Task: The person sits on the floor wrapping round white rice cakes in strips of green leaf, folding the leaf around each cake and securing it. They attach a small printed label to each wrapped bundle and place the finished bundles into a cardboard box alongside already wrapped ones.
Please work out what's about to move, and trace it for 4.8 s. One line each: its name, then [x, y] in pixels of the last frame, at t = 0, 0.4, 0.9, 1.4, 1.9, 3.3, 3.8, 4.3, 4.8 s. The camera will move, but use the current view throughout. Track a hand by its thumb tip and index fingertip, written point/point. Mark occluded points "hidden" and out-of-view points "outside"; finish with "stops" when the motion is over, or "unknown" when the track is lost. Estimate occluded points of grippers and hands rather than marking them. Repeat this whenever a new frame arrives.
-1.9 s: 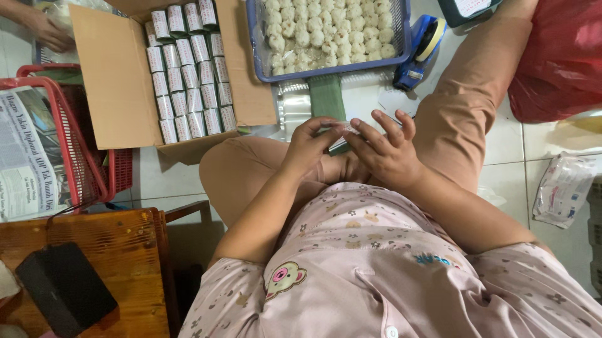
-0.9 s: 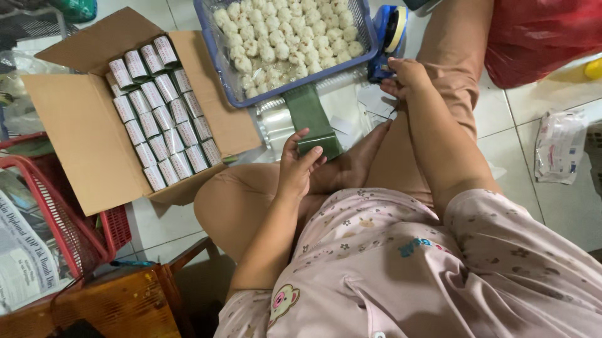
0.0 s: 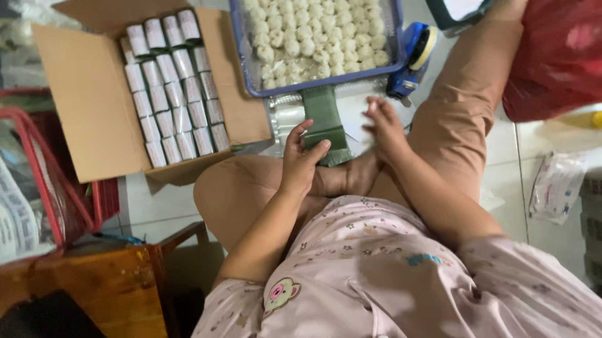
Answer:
green leaf-wrapped bundle with label: [325, 140] [337, 139] [335, 130] [335, 142] [337, 146] [135, 50] [129, 51] [123, 48] [123, 48]
small white printed label: hidden hidden hidden hidden hidden hidden [347, 127] [347, 142] [347, 158]
left hand: [327, 144]/[313, 122] [339, 143]/[330, 126] [336, 143]/[333, 134] [335, 151]/[331, 139] [342, 160]/[329, 127] [145, 51]/[139, 57] [166, 52]/[139, 40] [350, 166]/[352, 138] [339, 128]/[331, 114]
right hand: [373, 105]/[373, 98] [347, 135]/[352, 99] [354, 133]/[353, 106] [343, 147]/[350, 118] [355, 138]/[340, 132] [363, 149]/[359, 134] [358, 150]/[359, 130] [354, 124]/[376, 113] [366, 102]/[368, 101]

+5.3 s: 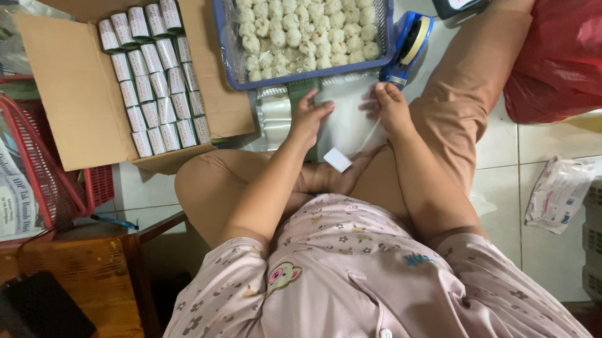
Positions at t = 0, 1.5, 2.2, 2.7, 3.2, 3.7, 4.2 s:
translucent plastic wrapping sheet: [348, 116] [298, 33] [296, 35] [297, 33] [300, 31] [298, 45] [301, 93]
left hand: [333, 103]/[318, 89] [328, 116]/[329, 108] [337, 123]/[340, 115] [337, 123]/[340, 115] [342, 126]/[343, 118] [347, 127]/[347, 117] [290, 94]/[293, 86]
right hand: [373, 88]/[370, 91] [294, 51]/[291, 40] [287, 57]/[289, 41] [291, 39]/[291, 29] [294, 54]/[288, 47] [295, 67]/[287, 60] [321, 77]/[310, 73]

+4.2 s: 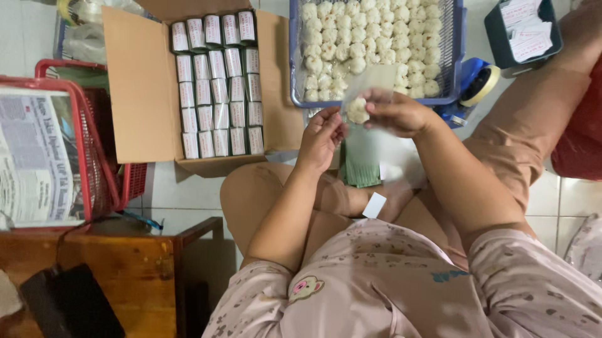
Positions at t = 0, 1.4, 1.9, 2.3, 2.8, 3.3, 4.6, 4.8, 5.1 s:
round white rice cake: [357, 111] [361, 164] [371, 158] [371, 138] [367, 135] [363, 132] [379, 168] [376, 162] [374, 168]
translucent plastic wrapping sheet: [376, 122] [370, 173] [383, 164] [374, 133] [333, 130] [356, 133] [379, 158] [377, 157] [384, 161]
dark green tub of labels: [523, 31] [523, 31] [537, 11] outside [183, 12] hidden hidden hidden hidden
left hand: [333, 116]/[336, 108] [356, 161]/[363, 140] [365, 156]/[370, 134] [368, 140]/[367, 118] [366, 134]/[364, 124] [358, 135]/[352, 115] [365, 167]/[380, 147] [378, 166]/[377, 148] [376, 165]/[374, 153]
right hand: [370, 105]/[357, 99] [517, 50]/[504, 63] [550, 23]/[546, 34] outside outside [244, 22]/[247, 24] [390, 148]/[391, 143] [388, 148]/[390, 141] [390, 155]/[398, 116]

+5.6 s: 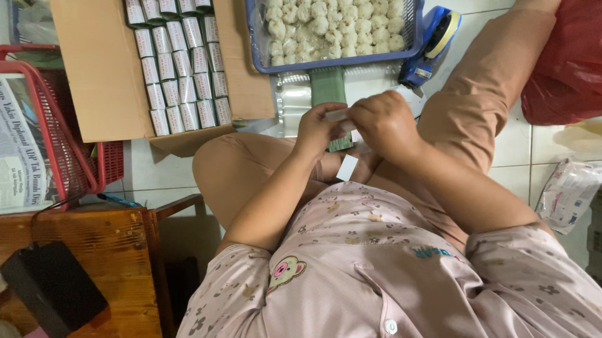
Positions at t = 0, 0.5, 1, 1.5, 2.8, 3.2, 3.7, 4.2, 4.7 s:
round white rice cake: [344, 124] [337, 128] [355, 110] [358, 110] [338, 107] [339, 115] [338, 111] hidden hidden
translucent plastic wrapping sheet: [340, 117] [337, 124] [355, 106] [357, 107] [334, 98] [337, 115] [337, 108] [346, 108] [354, 115]
green leaf strip: [327, 89] [327, 89] [327, 89] [324, 107] [337, 112] [341, 119] [340, 117] [350, 132] [370, 119]
left hand: [343, 118]/[345, 109] [331, 123]/[334, 113] [326, 105]/[320, 100] [313, 103]/[304, 112] [333, 106]/[331, 95] [338, 115]/[340, 102] [339, 111]/[342, 102] [344, 117]/[353, 104] [353, 122]/[364, 114]
right hand: [356, 122]/[352, 114] [349, 145]/[342, 124] [356, 120]/[358, 108] [364, 114]/[360, 107] [343, 114]/[344, 101] [353, 108]/[356, 87] [353, 114]/[356, 99] [362, 155]/[335, 140] [361, 137]/[366, 122]

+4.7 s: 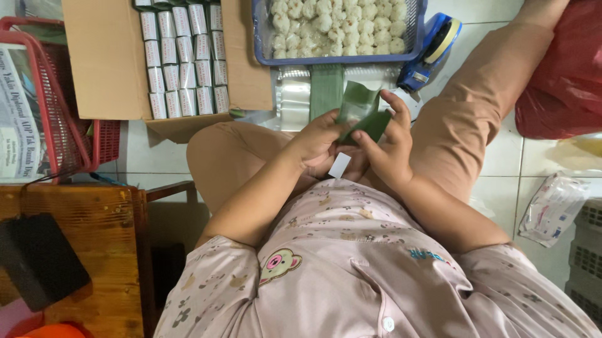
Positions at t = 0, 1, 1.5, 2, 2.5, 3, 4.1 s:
green leaf strip: [362, 115] [362, 129] [353, 121] [353, 118] [361, 122] [361, 128] [354, 141]
clear glossy plastic wrapper: [294, 101] [294, 101] [294, 101] [294, 101] [294, 101] [296, 105] [313, 112]
left hand: [350, 121]/[361, 115] [356, 131]/[359, 131] [339, 115]/[349, 106] [341, 129]/[345, 106] [300, 98]/[286, 89] [291, 101]/[281, 102] [300, 103]/[298, 101]
right hand: [356, 137]/[362, 122] [369, 130]/[373, 106] [358, 142]/[350, 122] [359, 128]/[361, 110] [363, 123]/[362, 114] [364, 127]/[363, 120] [367, 138]/[354, 135]

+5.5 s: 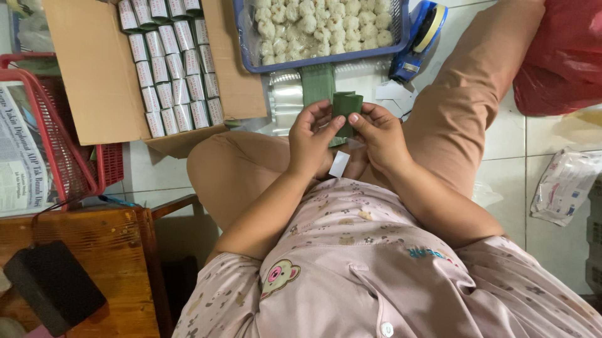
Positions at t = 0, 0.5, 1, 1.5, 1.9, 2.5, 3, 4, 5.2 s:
green leaf strip: [345, 113] [343, 118] [329, 125] [307, 114] [314, 113] [322, 118] [321, 120] [328, 131] [337, 132]
small white printed label: [339, 164] [339, 164] [339, 164] [341, 168] [336, 106] [326, 118] [316, 119] [328, 133] [338, 128]
clear glossy plastic wrapper: [344, 120] [341, 123] [328, 125] [304, 111] [306, 111] [306, 115] [303, 118] [319, 132] [335, 139]
left hand: [341, 120]/[332, 101] [338, 125]/[335, 102] [326, 126]/[321, 105] [300, 117]/[293, 101] [306, 117]/[300, 100] [318, 124]/[301, 97] [317, 123]/[298, 97] [328, 132]/[325, 117] [330, 120]/[332, 117]
right hand: [355, 116]/[354, 106] [352, 122]/[347, 112] [346, 116]/[344, 112] [350, 158]/[346, 155] [346, 118]/[346, 109] [337, 114]/[342, 112] [327, 120]/[332, 116] [359, 111]/[347, 87] [347, 145]/[338, 129]

